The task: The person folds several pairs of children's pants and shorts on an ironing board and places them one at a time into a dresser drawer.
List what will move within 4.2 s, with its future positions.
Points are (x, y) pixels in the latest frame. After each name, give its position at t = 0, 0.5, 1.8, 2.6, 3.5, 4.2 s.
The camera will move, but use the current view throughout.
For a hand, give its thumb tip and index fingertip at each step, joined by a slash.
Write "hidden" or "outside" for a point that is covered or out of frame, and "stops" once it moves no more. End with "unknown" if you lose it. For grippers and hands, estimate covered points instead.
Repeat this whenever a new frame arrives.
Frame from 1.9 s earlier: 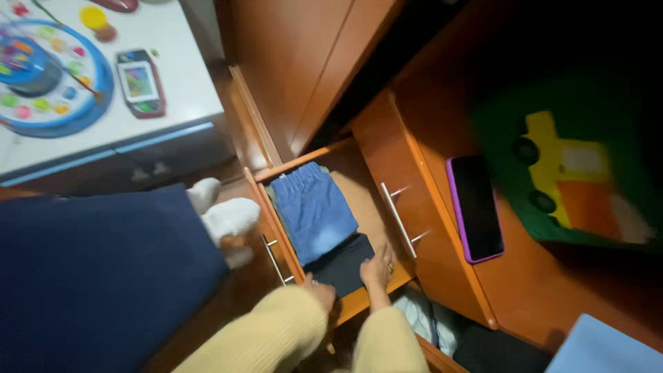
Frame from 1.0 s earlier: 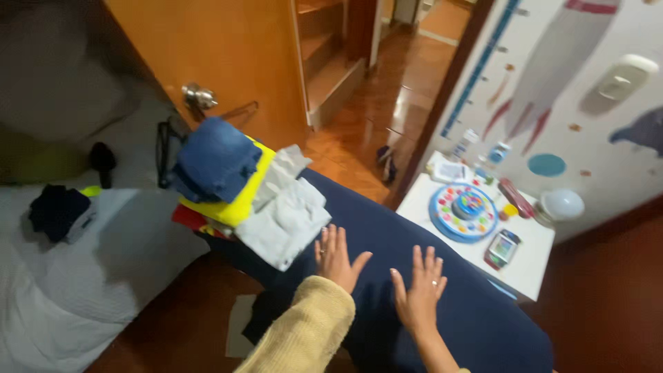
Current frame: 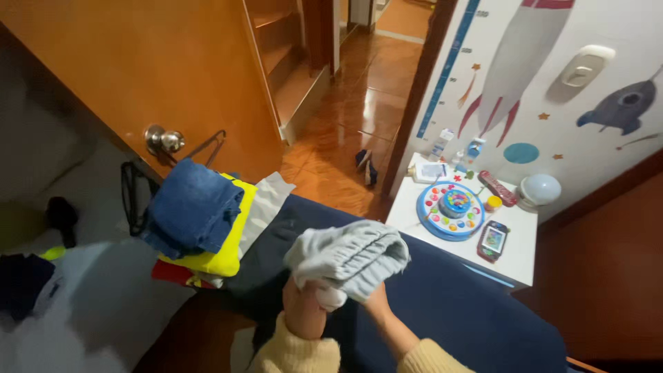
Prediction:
light grey children's sweatpants: (348, 259) (397, 221) (412, 307) (413, 308) stops
left hand: (317, 279)/(317, 257) (392, 210)/(398, 189) (312, 292)/(301, 290) (361, 309)/(344, 284) (307, 298)/(300, 300) (325, 287)/(314, 270)
right hand: (348, 282)/(360, 264) (459, 274)/(459, 265) (538, 334)/(539, 350) (436, 333)/(435, 314) (539, 340)/(551, 337) (527, 339)/(534, 322)

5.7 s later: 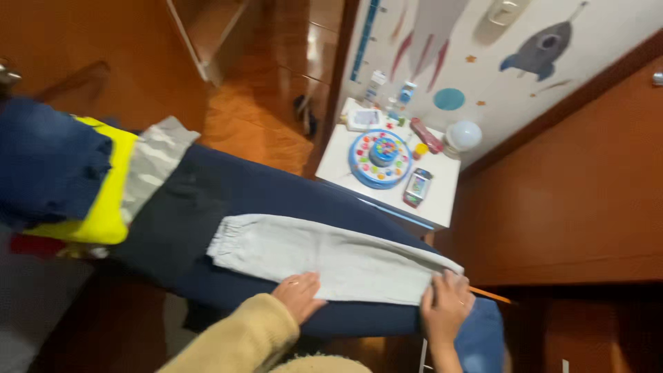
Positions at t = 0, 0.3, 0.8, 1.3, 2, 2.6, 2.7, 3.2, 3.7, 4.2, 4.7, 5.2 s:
light grey children's sweatpants: (334, 261) (329, 257) (301, 252) (301, 255) (301, 253) (304, 255) (316, 256) (340, 256) (337, 256) (365, 248) (321, 252) (324, 247)
left hand: (324, 302)/(319, 283) (375, 297)/(374, 251) (314, 237)/(356, 241) (348, 264)/(331, 258) (324, 260)/(307, 254) (254, 245)/(245, 244) (287, 250)/(256, 245) (350, 285)/(359, 265) (356, 306)/(359, 277) (337, 268)/(349, 243) (289, 234)/(277, 220) (326, 252)/(311, 218)
right hand: (431, 290)/(434, 276) (428, 287)/(456, 284) (348, 290)/(360, 263) (350, 265)/(366, 235) (333, 275)/(352, 239) (306, 295)/(320, 256) (336, 273)/(330, 251) (372, 255)/(382, 239) (355, 245)/(362, 221) (402, 239)/(387, 230) (349, 244)/(364, 223) (329, 244)/(336, 217)

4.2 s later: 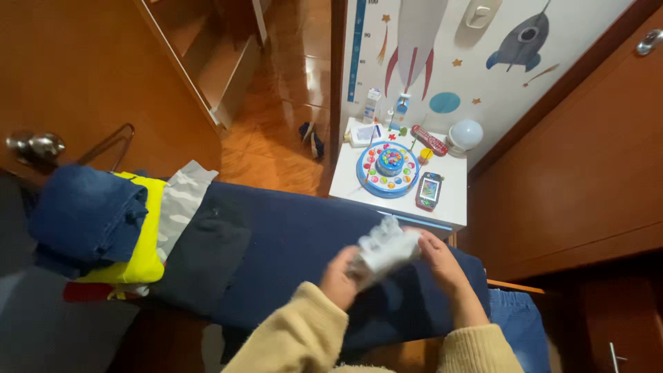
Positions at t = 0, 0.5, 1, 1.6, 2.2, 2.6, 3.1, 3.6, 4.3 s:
light grey children's sweatpants: (385, 252) (344, 264) (346, 256) (344, 259) (388, 280) (494, 358) outside outside outside
left hand: (362, 275)/(369, 249) (311, 250)/(299, 238) (349, 262)/(330, 231) (322, 260)/(308, 250) (368, 262)/(361, 260) (466, 359)/(452, 334) outside/(518, 355) (503, 364)/(482, 359) (475, 370)/(465, 361)
right hand: (419, 238)/(404, 232) (370, 251)/(381, 229) (350, 254)/(353, 227) (360, 256)/(380, 234) (425, 280)/(428, 272) outside/(514, 365) outside outside outside

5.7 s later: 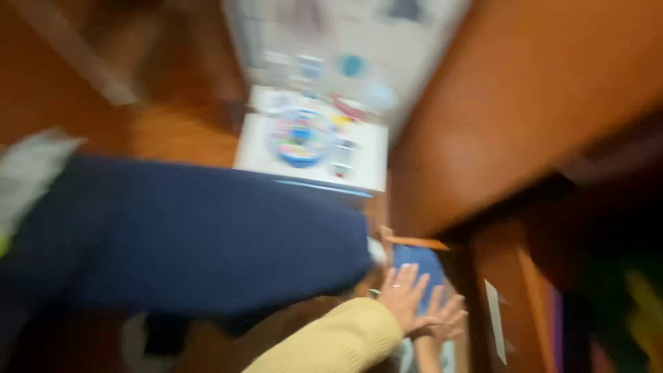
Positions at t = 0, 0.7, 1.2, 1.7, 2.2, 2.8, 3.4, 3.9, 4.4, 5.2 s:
blue children's jeans with waist label: hidden outside outside outside (42, 109) (216, 215) (192, 209) (164, 201) (59, 213) (180, 211)
left hand: (437, 321)/(426, 276) (109, 217)/(55, 211) outside outside outside (152, 236)/(138, 232) (239, 253)/(213, 206) (183, 192)/(184, 190) outside (87, 241)/(84, 245)
right hand: (417, 305)/(440, 286) (180, 237)/(186, 194) (152, 220)/(154, 196) (103, 186)/(106, 190) (228, 133)/(213, 129) (297, 257)/(295, 256) (273, 218)/(305, 214) (247, 209)/(263, 195) (272, 233)/(283, 244) (356, 212)/(362, 216)

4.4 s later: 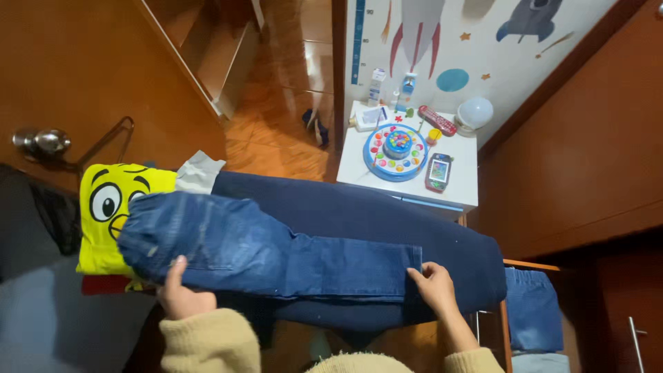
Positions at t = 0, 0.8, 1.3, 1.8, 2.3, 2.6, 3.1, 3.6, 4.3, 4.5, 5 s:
blue children's jeans with waist label: (278, 259) (344, 252) (345, 254) (347, 252) (347, 250) (346, 248) (353, 246) (348, 249) (346, 270) (344, 268) (316, 240)
left hand: (197, 280)/(183, 259) (254, 272)/(249, 274) (225, 252)/(214, 264) (347, 250)/(343, 224) (312, 218)/(310, 210) (304, 212)/(300, 212) (352, 245)/(330, 215) (249, 266)/(207, 252) (237, 288)/(202, 272) (233, 307)/(219, 265) (223, 222)/(195, 215)
right hand: (410, 270)/(422, 280) (488, 250)/(493, 254) (492, 242)/(500, 266) (361, 256)/(360, 236) (474, 234)/(493, 229) (484, 229)/(496, 237) (384, 253)/(396, 225) (483, 262)/(500, 258) (498, 282)/(501, 286) (504, 270)/(503, 276) (509, 188)/(497, 184)

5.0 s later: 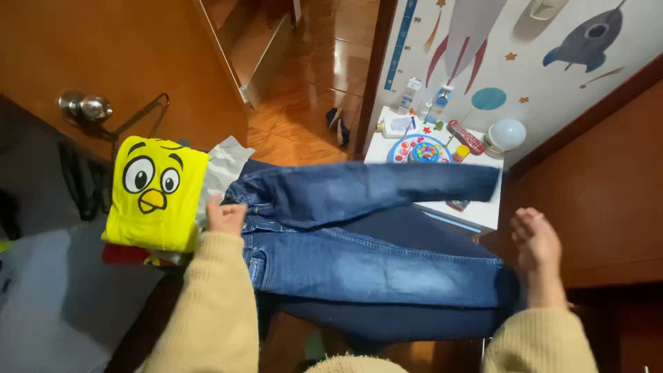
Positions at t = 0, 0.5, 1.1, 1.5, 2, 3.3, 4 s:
blue children's jeans with waist label: (337, 238) (334, 245) (336, 244) (329, 237) (328, 249) (355, 265) (363, 264)
left hand: (244, 207)/(218, 196) (250, 249)/(234, 250) (257, 249)/(231, 254) (265, 195)/(238, 167) (256, 242)/(268, 225) (246, 289)/(253, 273) (380, 283)/(368, 242)
right hand: (539, 215)/(526, 209) (434, 256)/(455, 236) (478, 271)/(509, 257) (396, 212)/(395, 189) (346, 202)/(337, 196) (500, 291)/(497, 288) (382, 277)/(392, 245)

